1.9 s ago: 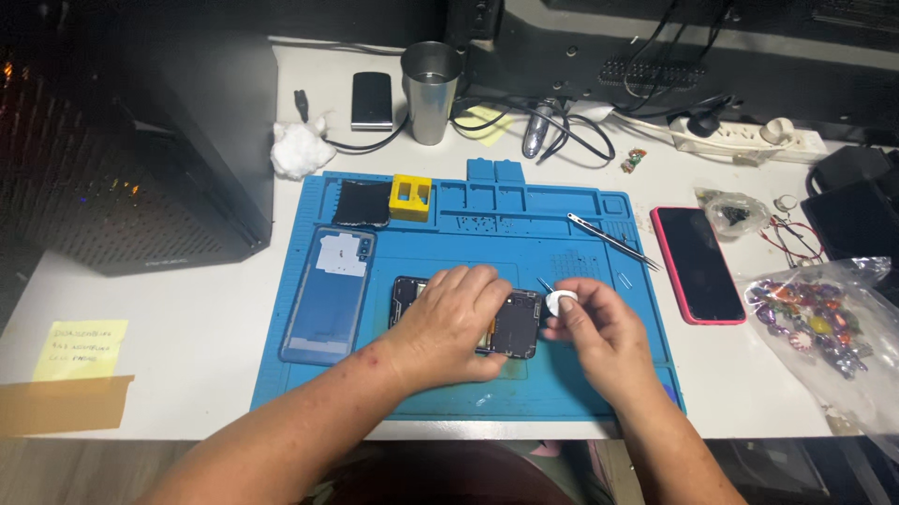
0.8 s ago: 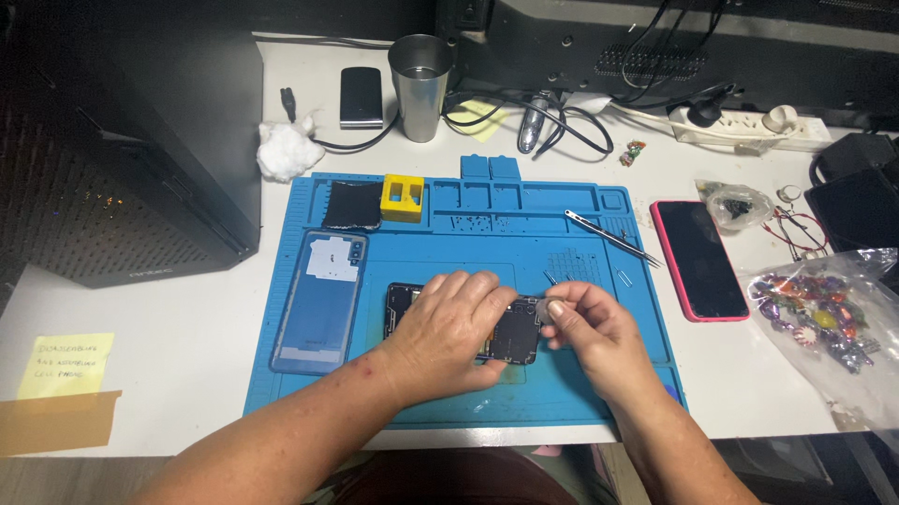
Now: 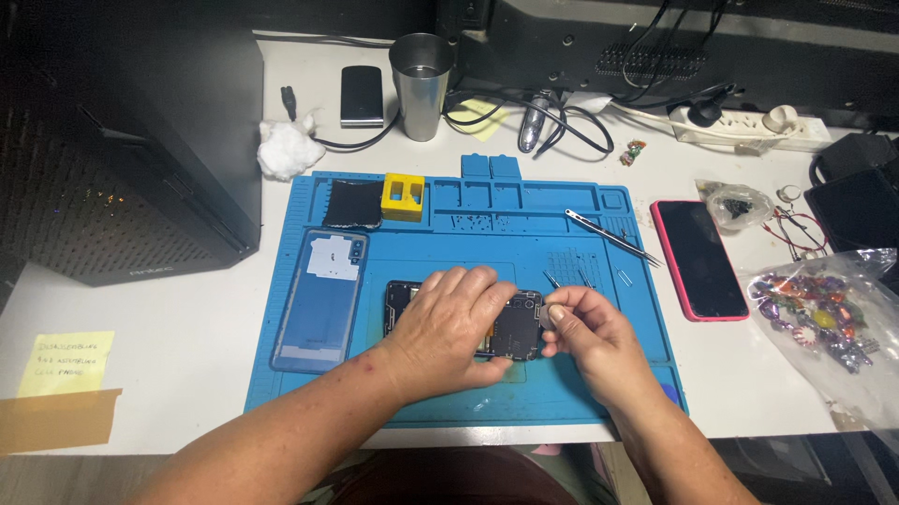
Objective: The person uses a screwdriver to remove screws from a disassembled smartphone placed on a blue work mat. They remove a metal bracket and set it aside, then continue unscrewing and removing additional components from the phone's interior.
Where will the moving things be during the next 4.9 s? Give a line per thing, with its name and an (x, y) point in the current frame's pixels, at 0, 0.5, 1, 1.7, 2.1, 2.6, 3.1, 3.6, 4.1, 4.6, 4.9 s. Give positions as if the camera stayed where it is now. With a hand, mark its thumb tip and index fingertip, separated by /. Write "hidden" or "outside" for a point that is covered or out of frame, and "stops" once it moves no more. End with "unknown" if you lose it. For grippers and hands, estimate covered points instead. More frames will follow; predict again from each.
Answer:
opened smartphone body: (464, 320) (461, 320) (463, 328) (466, 338) stops
black bracket cover plate: (517, 325) (517, 325) (513, 338) (515, 352) (511, 350) (507, 306) (501, 294) hidden hidden hidden hidden
thin metal pry pick: (548, 317) (544, 319) (545, 322) (541, 332) (551, 334) (562, 337) stops
silver precision screwdriver: (551, 279) (551, 279) (551, 279) (551, 279) (551, 279) (551, 279) (553, 303) (474, 287) (507, 269) stops
left hand: (495, 359)/(513, 290) (497, 358)/(515, 288) (499, 375)/(512, 303) (494, 385)/(518, 314) (473, 380)/(503, 315) (508, 368)/(486, 304) (512, 345)/(490, 261) (512, 316)/(528, 289) (514, 308)/(521, 300) stops
right hand: (553, 308)/(544, 300) (543, 315)/(543, 307) (547, 318)/(543, 306) (550, 321)/(542, 311) (564, 343)/(556, 330) (620, 299)/(624, 282) (592, 319)/(601, 309) (551, 296)/(547, 288) (519, 307)/(528, 288) (513, 302)/(526, 290) (512, 304)/(523, 292)

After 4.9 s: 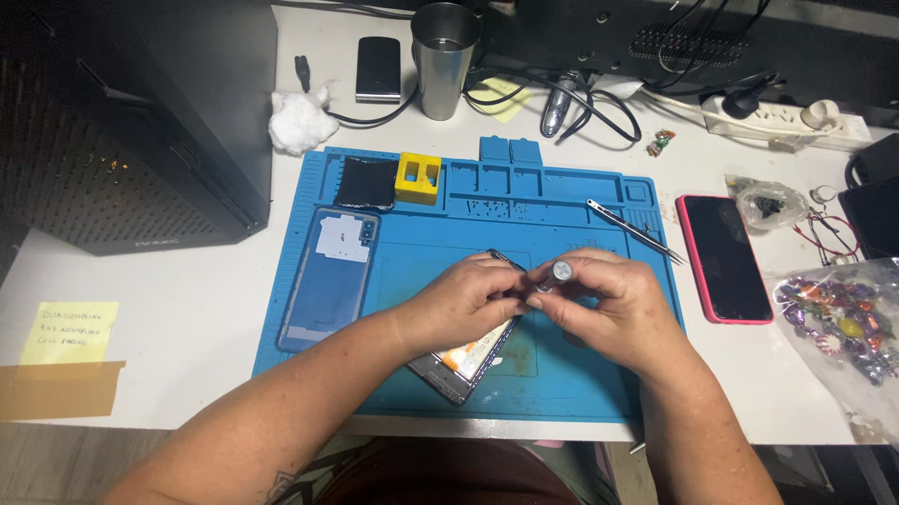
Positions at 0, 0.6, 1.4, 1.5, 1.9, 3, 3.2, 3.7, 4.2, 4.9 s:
black bracket cover plate: hidden hidden hidden hidden hidden hidden hidden (517, 289) (518, 286) (508, 268)
silver precision screwdriver: (552, 278) (549, 283) (560, 282) (559, 288) (501, 279) (556, 272) (555, 275) (590, 264) (576, 281) (558, 303)
left hand: (527, 305)/(533, 299) (531, 315)/(530, 294) (535, 312)/(544, 297) (536, 315)/(536, 294) (532, 309)/(535, 296) (526, 309)/(534, 293) (527, 307)/(537, 293) (509, 321)/(521, 261) (502, 289)/(516, 265) (498, 250)/(509, 214)
right hand: (528, 299)/(540, 287) (520, 300)/(524, 276) (533, 299)/(534, 273) (528, 300)/(533, 279) (521, 300)/(524, 283) (527, 292)/(529, 255) (533, 294)/(534, 244) (576, 264)/(596, 206) (542, 301)/(532, 253) (529, 286)/(528, 241)

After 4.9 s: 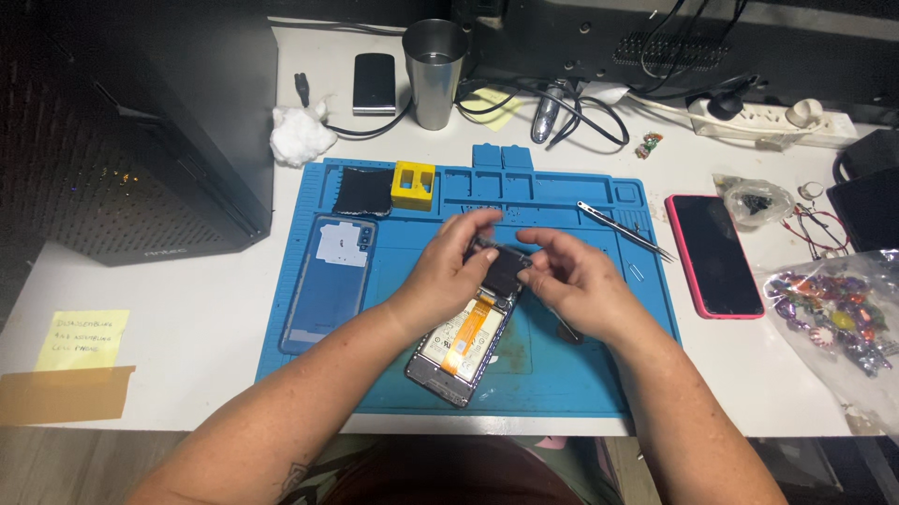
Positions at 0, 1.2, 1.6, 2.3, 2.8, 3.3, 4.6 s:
black bracket cover plate: (501, 268) (477, 258) (505, 228) (610, 176) (608, 176) (548, 227) (395, 278)
silver precision screwdriver: (559, 317) (559, 317) (559, 317) (559, 317) (559, 317) (559, 317) (555, 265)
left hand: (491, 251)/(500, 216) (455, 228)/(498, 238) (468, 234)/(498, 246) (531, 214)/(540, 202) (538, 209)/(564, 199) (516, 211)/(539, 157) (459, 399)/(478, 300)
right hand: (523, 285)/(521, 242) (499, 275)/(505, 273) (522, 258)/(538, 246) (614, 212)/(636, 210) (622, 210)/(639, 207) (565, 240)/(581, 227) (558, 273)/(554, 271)

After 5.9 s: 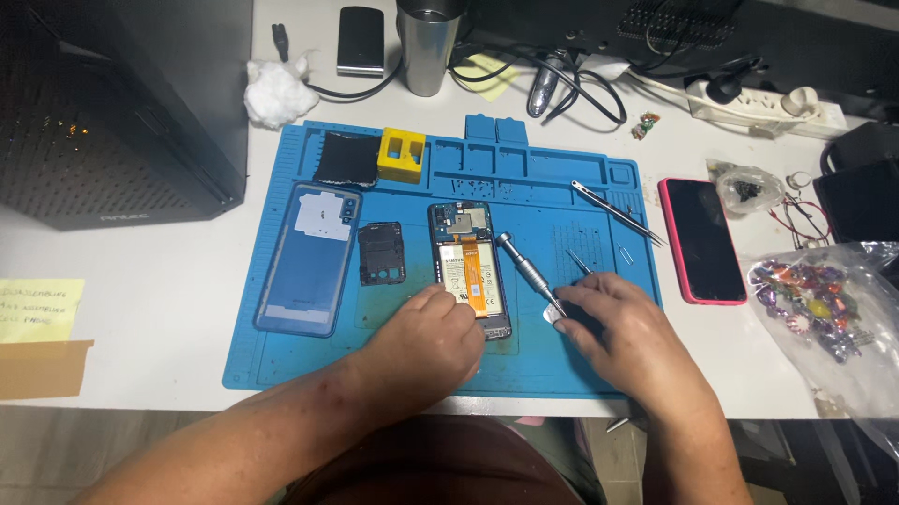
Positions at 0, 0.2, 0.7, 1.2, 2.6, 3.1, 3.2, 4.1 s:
silver precision screwdriver: (528, 271) (528, 271) (528, 271) (528, 271) (545, 282) (548, 287) (548, 287) (556, 311)
left hand: (483, 345)/(471, 340) (486, 345)/(475, 339) (471, 335)/(466, 350) (474, 337)/(466, 351) (509, 310)/(518, 305) (507, 311)/(518, 302) (508, 311)/(518, 303) (533, 342)/(529, 320)
right hand: (562, 318)/(552, 293) (563, 320)/(553, 293) (570, 330)/(568, 320) (568, 324)/(549, 300) (527, 306)/(520, 292) (525, 310)/(518, 299) (524, 310)/(519, 299) (521, 329)/(532, 313)

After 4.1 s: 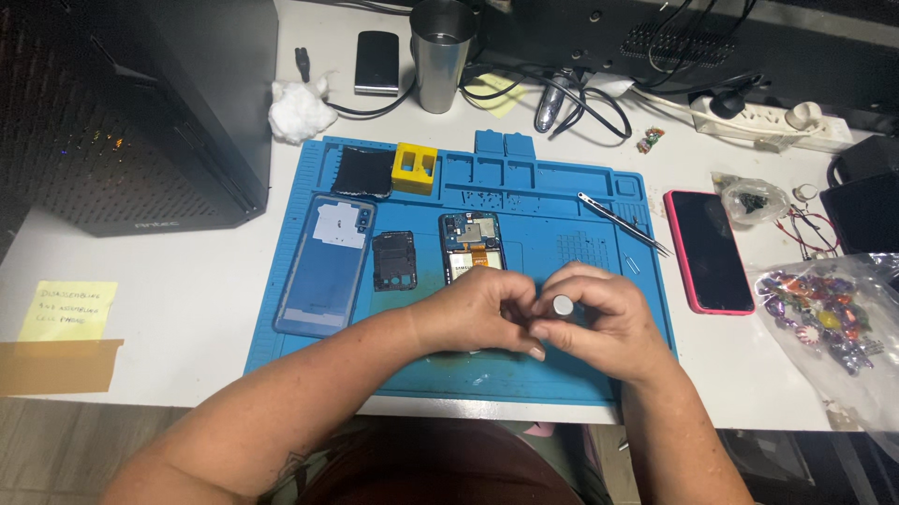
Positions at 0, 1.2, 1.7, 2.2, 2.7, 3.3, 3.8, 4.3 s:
silver precision screwdriver: (556, 309) (547, 320) (548, 312) (546, 306) (545, 303) (543, 304) stops
right hand: (526, 333)/(537, 317) (531, 340)/(535, 317) (545, 329)/(529, 270) (537, 322)/(538, 295) (530, 329)/(536, 312) (538, 327)/(538, 293) (533, 325)/(534, 295) (532, 325)/(531, 290)

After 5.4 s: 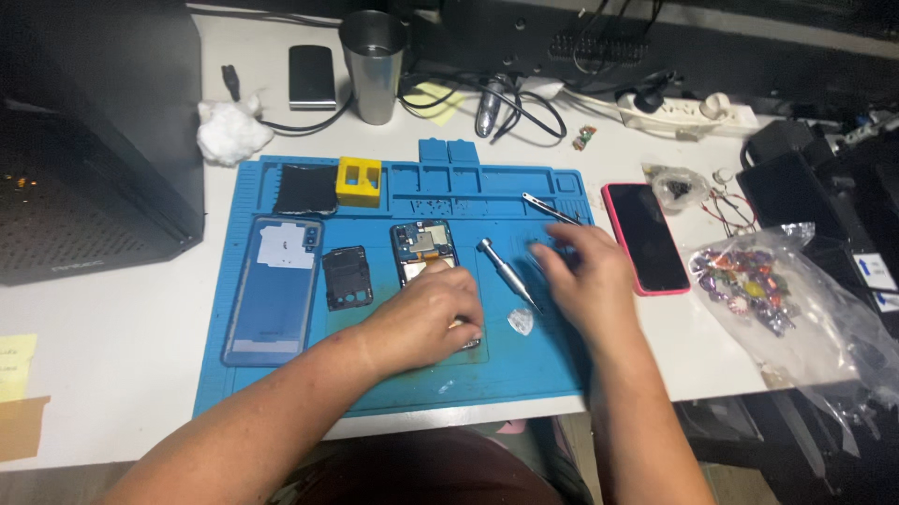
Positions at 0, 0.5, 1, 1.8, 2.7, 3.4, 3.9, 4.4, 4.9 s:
dark gray precision screwdriver: hidden (592, 286) (533, 288) (508, 299) (508, 298) (515, 297) (511, 300) stops
left hand: (479, 334)/(474, 331) (470, 342)/(474, 342) (492, 324)/(500, 317) (487, 333)/(477, 340) (489, 338)/(493, 326) (497, 345)/(496, 313) (498, 347)/(493, 316) (499, 348)/(494, 317) (498, 349)/(493, 324)
right hand: (535, 251)/(545, 231) (576, 294)/(586, 281) (505, 319)/(506, 297) (484, 328)/(485, 310) (499, 322)/(484, 285) (491, 331)/(491, 300) (492, 329)/(493, 298) (489, 335)/(485, 300) (488, 338)/(483, 307)

